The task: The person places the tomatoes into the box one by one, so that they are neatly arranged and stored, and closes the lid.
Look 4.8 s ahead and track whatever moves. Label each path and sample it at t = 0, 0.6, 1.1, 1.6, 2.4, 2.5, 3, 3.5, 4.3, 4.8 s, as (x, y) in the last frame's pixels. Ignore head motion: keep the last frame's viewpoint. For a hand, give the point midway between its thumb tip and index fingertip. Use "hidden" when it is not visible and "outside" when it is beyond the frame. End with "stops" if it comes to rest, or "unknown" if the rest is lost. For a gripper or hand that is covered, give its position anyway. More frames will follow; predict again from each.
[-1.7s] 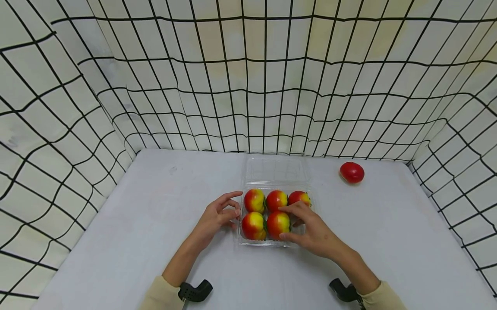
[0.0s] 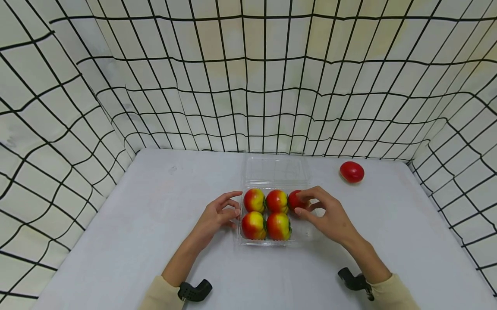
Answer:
right hand: (287, 204) (305, 189) (317, 182) (327, 179) (336, 178) (337, 178) (341, 176) stops

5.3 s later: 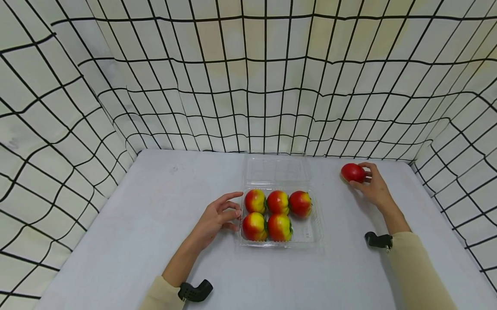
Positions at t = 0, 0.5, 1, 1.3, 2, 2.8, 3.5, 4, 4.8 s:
red and yellow tomato: (353, 173) (353, 174) (351, 176) (349, 178) (345, 182) (341, 184) (339, 188) (335, 193) (326, 198)
right hand: (345, 173) (344, 174) (342, 174) (341, 176) (336, 179) (331, 180) (325, 184) (320, 189) (315, 195)

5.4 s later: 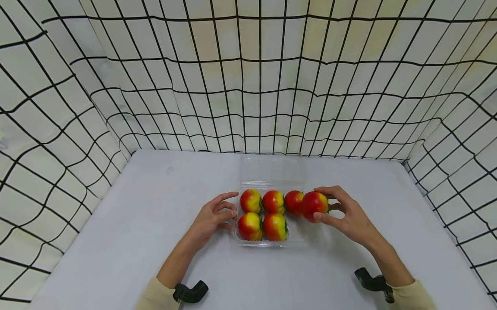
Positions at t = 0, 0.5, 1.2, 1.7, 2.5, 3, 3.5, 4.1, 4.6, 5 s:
red and yellow tomato: (315, 206) (311, 213) (306, 219) (300, 224) stops
right hand: (305, 202) (301, 208) (294, 215) (288, 220) (287, 223) (288, 224) (287, 223) (297, 209) (300, 198) (300, 190)

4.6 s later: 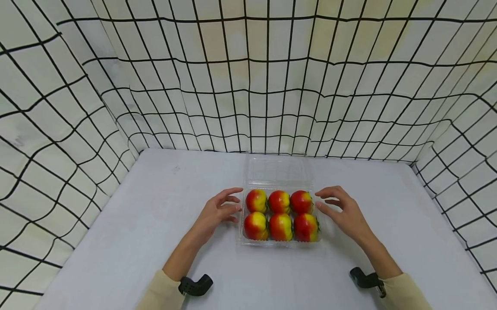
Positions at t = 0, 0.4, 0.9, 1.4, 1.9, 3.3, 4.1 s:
left hand: (232, 197) (232, 192) (234, 188) (234, 183) (235, 180) (234, 177) (233, 175)
right hand: (305, 199) (305, 191) (306, 184) (304, 183) (303, 182) (306, 176) (308, 170)

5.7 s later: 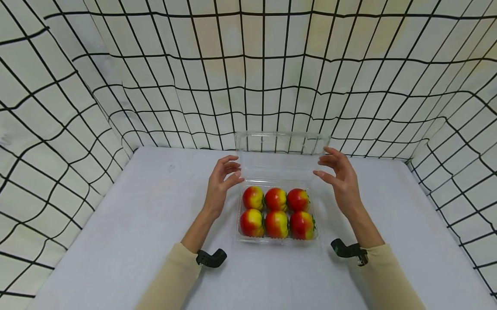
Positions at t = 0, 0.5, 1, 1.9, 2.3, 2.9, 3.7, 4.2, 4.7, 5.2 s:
clear plastic box with hinged lid: (276, 208) (277, 208) (276, 208) (275, 195) (275, 194) stops
left hand: (229, 165) (229, 159) (228, 145) (228, 160) (227, 169) (228, 181) (227, 195) (228, 199) (229, 203) (229, 204)
right hand: (312, 159) (315, 156) (316, 155) (318, 164) (317, 171) (312, 181) (308, 187) (305, 194) (304, 198) (304, 200)

